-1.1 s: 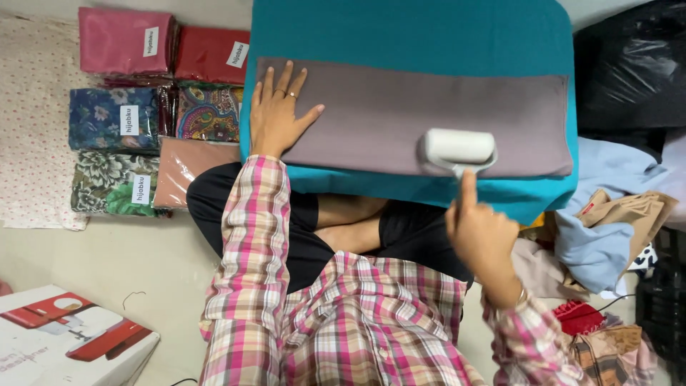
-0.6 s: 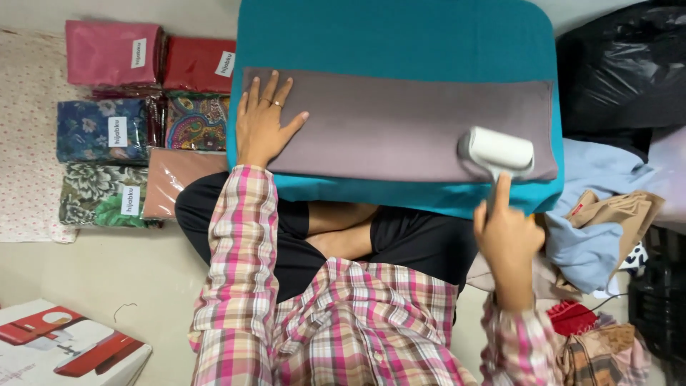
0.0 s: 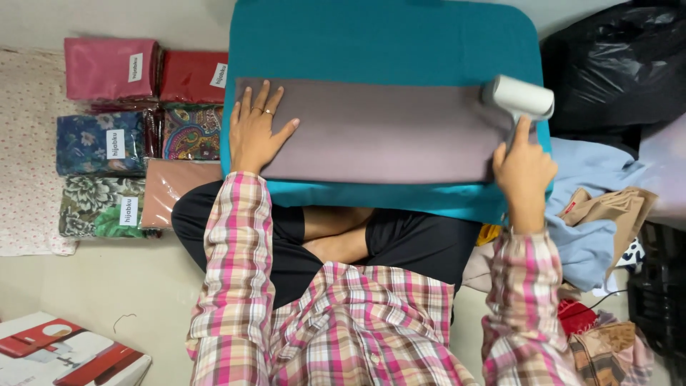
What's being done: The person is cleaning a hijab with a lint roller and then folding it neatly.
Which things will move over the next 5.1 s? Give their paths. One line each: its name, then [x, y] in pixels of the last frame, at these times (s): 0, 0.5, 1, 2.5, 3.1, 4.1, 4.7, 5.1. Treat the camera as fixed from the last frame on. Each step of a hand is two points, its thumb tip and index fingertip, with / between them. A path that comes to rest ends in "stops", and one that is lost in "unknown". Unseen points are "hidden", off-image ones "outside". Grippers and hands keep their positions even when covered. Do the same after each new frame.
white lint roller with grey handle: [521, 105] [516, 129] [510, 179] [445, 94] [422, 99] [283, 98] [379, 125] [446, 159]
left hand: [299, 122]/[282, 90] [298, 122]/[280, 91] [295, 122]/[278, 92] [294, 123]/[278, 92] [283, 116]/[275, 93] [228, 114]/[206, 76] [302, 128]/[288, 93] [305, 132]/[287, 94]
right hand: [501, 151]/[525, 123] [497, 175]/[518, 148] [502, 221]/[520, 190] [437, 142]/[450, 111] [414, 145]/[425, 113] [298, 148]/[291, 111] [381, 182]/[384, 145] [447, 210]/[456, 175]

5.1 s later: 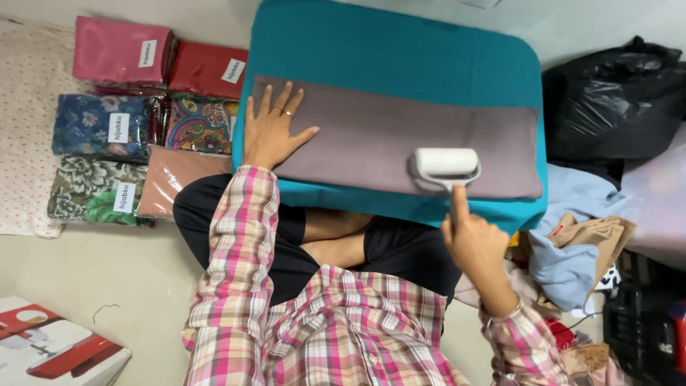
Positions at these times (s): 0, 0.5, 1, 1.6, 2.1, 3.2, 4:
white lint roller with grey handle: [447, 170] [510, 171] outside outside outside outside [471, 82]
folded mauve-grey hijab: [394, 140] [394, 140] [394, 140] [394, 140] [391, 144] [401, 128] [397, 123]
left hand: [316, 132]/[302, 93] [315, 131]/[299, 92] [315, 126]/[299, 90] [296, 109]/[288, 79] [261, 84]/[259, 81] [308, 117]/[307, 110] [263, 74]/[256, 72]
right hand: [447, 218]/[458, 185] [502, 214]/[521, 185] outside outside [516, 126]/[517, 120] outside [491, 135]/[496, 105]

